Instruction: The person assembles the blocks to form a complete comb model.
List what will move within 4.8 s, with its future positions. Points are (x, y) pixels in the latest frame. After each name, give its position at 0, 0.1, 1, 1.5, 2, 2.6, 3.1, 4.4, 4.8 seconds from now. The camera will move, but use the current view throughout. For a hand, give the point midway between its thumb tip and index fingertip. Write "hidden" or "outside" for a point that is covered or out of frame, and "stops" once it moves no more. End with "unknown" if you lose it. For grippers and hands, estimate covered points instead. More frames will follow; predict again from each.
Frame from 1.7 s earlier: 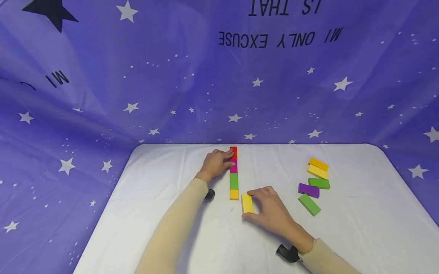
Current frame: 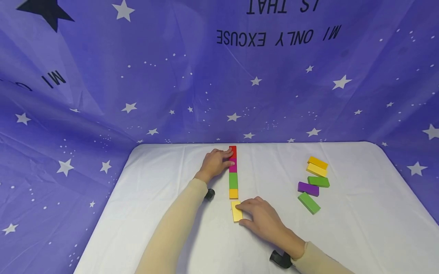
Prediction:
right hand: (237, 215) (237, 215) (234, 213) (235, 213) (258, 197) (290, 194) (307, 201) (302, 206) (303, 207)

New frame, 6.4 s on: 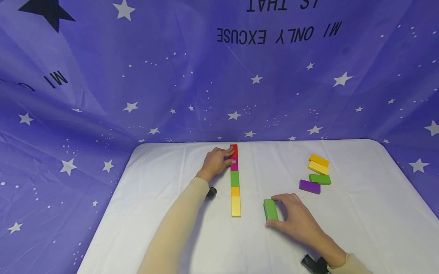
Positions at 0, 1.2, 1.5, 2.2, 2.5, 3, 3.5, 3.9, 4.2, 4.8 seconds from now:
green rectangular block: (271, 210) (246, 222) (242, 225) (239, 229) stops
right hand: (268, 212) (244, 225) (239, 227) (236, 232) (235, 232) (235, 231) (235, 229) (235, 228) (235, 228) (257, 204)

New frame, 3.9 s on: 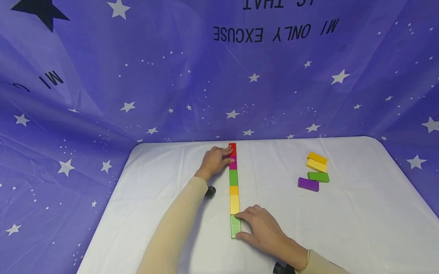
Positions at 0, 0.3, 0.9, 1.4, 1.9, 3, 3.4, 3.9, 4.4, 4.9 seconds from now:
purple rectangular block: (309, 184) (309, 184) (309, 184) (309, 184) (309, 184) (308, 185) (307, 185) (306, 185) (301, 180) (283, 159)
right hand: (234, 227) (234, 227) (256, 203) (286, 184) (306, 182) (306, 184) (306, 186) (305, 186) (301, 180) (282, 159)

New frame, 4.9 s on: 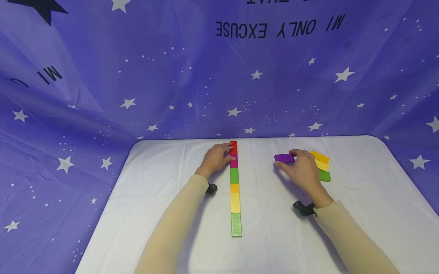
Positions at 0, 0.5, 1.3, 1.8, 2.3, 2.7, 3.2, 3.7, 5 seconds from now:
purple rectangular block: (285, 158) (272, 147) (254, 144) (247, 143) stops
right hand: (284, 158) (271, 147) (253, 143) (245, 143) (245, 143) (247, 143) (247, 143) (248, 143) (277, 146)

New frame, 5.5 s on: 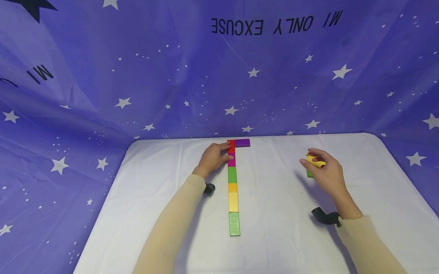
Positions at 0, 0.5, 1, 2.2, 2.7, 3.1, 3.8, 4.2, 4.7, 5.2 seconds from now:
green rectangular block: (311, 174) (311, 174) (311, 174) (318, 175) (319, 175) (316, 169) (296, 163) (284, 161) (273, 158) (264, 156)
right hand: (305, 155) (322, 164) (322, 170) (319, 175) (320, 175) (318, 169) (296, 163) (284, 161) (274, 158) (264, 156)

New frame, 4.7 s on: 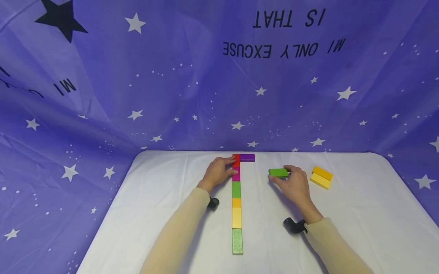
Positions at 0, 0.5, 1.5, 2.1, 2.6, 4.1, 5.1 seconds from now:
green rectangular block: (279, 173) (269, 170) (252, 167) (249, 166) stops
right hand: (279, 173) (269, 170) (252, 167) (248, 166) (253, 165) (251, 166) (271, 165)

